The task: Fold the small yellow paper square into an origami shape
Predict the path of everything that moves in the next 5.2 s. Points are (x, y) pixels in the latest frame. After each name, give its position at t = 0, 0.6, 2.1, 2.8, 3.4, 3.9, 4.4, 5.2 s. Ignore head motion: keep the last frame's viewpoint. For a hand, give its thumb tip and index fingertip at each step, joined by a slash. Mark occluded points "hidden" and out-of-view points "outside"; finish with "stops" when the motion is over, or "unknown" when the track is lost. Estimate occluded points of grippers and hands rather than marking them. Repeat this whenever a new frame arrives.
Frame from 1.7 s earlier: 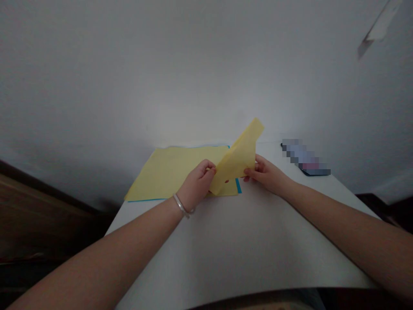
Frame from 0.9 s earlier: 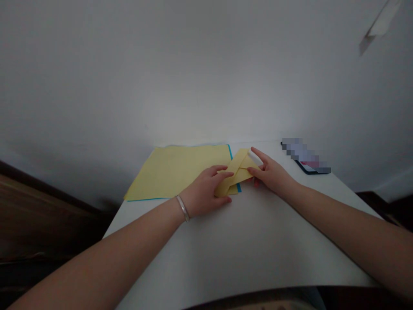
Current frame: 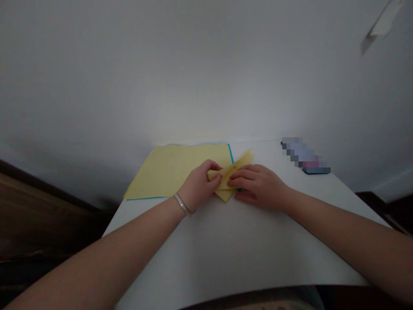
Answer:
folded yellow origami paper: (234, 175) (236, 174) (240, 174) (241, 174) (242, 175) (241, 176) (243, 175) (246, 179)
left hand: (221, 175)/(220, 172) (225, 180)/(225, 175) (220, 191)/(229, 184) (219, 193)/(218, 196) (217, 195)/(215, 200) (217, 196)/(213, 201) (223, 200)/(227, 194) (226, 206)/(232, 193)
right hand: (237, 196)/(230, 186) (236, 192)/(231, 190) (235, 189)/(235, 187) (237, 191)/(227, 194) (241, 192)/(234, 197) (243, 193)/(235, 197) (248, 191)/(239, 197) (253, 168)/(258, 151)

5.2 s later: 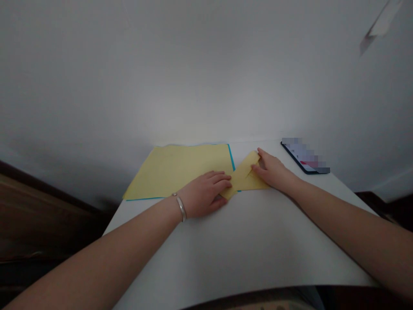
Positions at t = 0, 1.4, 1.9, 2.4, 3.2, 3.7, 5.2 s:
folded yellow origami paper: (246, 176) (233, 157) (229, 153) (228, 164) (218, 168) (218, 173) (217, 176)
left hand: (226, 201)/(232, 189) (214, 176)/(220, 153) (222, 174)/(230, 169) (230, 187)/(241, 182) (227, 185)/(234, 176) (224, 179)/(226, 170) (230, 190)/(238, 182)
right hand: (252, 165)/(257, 149) (248, 162)/(250, 156) (231, 159)/(236, 156) (236, 165)/(235, 158) (236, 178)/(232, 164) (247, 180)/(237, 175) (240, 177)/(242, 178)

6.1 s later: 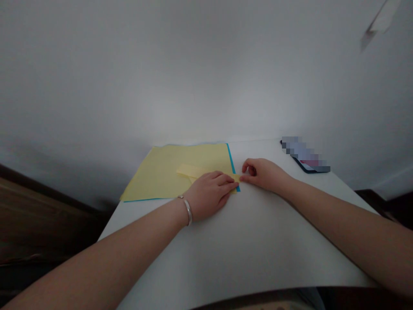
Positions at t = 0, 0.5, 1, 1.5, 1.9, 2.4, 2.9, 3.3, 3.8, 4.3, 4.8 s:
folded yellow origami paper: (215, 177) (214, 179) (215, 178) (213, 179) (214, 177) (216, 177) (216, 177) (217, 177) (218, 174) (222, 168) (223, 162)
left hand: (231, 193)/(240, 186) (230, 195)/(238, 189) (230, 195)/(238, 190) (226, 194)/(235, 191) (225, 193)/(233, 178) (232, 198)/(233, 175) (228, 191)/(234, 180) (230, 193)/(234, 180) (229, 186)/(236, 183) (210, 170)/(213, 171) (199, 163)/(203, 161)
right hand: (242, 178)/(245, 174) (244, 179)/(248, 174) (239, 180)/(250, 173) (247, 176)/(252, 176) (242, 175)/(240, 175) (240, 175)/(241, 176) (238, 178)/(239, 179) (237, 175)/(240, 176) (238, 178)/(232, 173) (242, 173)/(235, 160) (257, 167)/(254, 168)

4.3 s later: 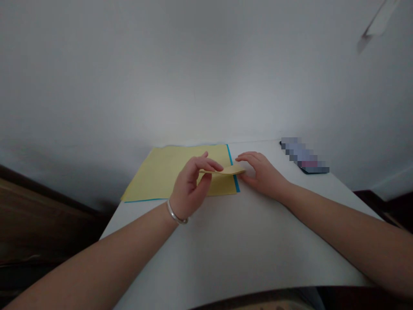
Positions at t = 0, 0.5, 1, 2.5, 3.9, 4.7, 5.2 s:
folded yellow origami paper: (223, 171) (224, 164) (229, 169) (227, 157) (226, 187) (222, 184) (220, 183)
left hand: (212, 172)/(214, 173) (200, 165)/(205, 163) (218, 180)/(221, 172) (212, 173)/(216, 169) (220, 184)/(223, 178) (226, 192)/(232, 180) (229, 200)/(235, 188)
right hand: (243, 174)/(236, 162) (257, 169)/(254, 170) (253, 176)/(250, 173) (252, 171)/(245, 163) (249, 182)/(242, 182) (246, 189)/(240, 182) (247, 177)/(245, 178)

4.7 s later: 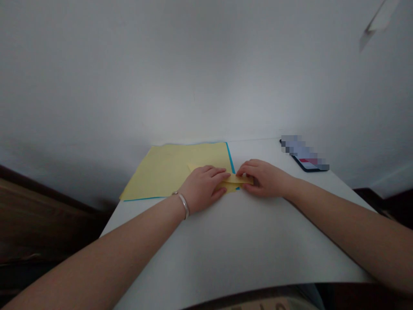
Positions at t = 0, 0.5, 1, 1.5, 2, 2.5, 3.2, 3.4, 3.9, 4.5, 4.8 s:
left hand: (225, 188)/(230, 177) (228, 196)/(234, 184) (221, 188)/(230, 174) (224, 191)/(236, 183) (225, 191)/(236, 186) (227, 192)/(239, 185) (227, 192)/(240, 184) (228, 193)/(240, 185) (227, 191)/(237, 183) (228, 192)/(239, 180) (229, 192)/(239, 178)
right hand: (245, 185)/(238, 179) (246, 174)/(243, 174) (254, 173)/(242, 167) (242, 182)/(238, 181) (239, 180)/(241, 179) (243, 178)/(240, 173) (245, 179)/(244, 178) (245, 180)/(245, 180) (248, 183)/(249, 184) (249, 182)/(246, 182) (245, 181)/(239, 179)

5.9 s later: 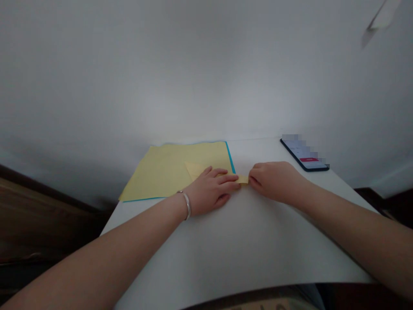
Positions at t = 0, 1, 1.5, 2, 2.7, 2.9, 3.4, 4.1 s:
folded yellow origami paper: (217, 178) (218, 176) (218, 162) (224, 172) (221, 173) (231, 171) (240, 171) (244, 170)
left hand: (229, 195)/(239, 187) (226, 190)/(234, 166) (221, 176)/(226, 152) (223, 177)/(227, 179) (230, 191)/(239, 190) (229, 192)/(235, 191) (230, 197)/(239, 197) (224, 201)/(233, 206)
right hand: (250, 176)/(255, 181) (241, 180)/(243, 176) (248, 168)/(242, 157) (246, 182)/(238, 184) (245, 187)/(241, 191) (244, 193)/(240, 196) (242, 196)/(240, 197) (239, 193)/(242, 193)

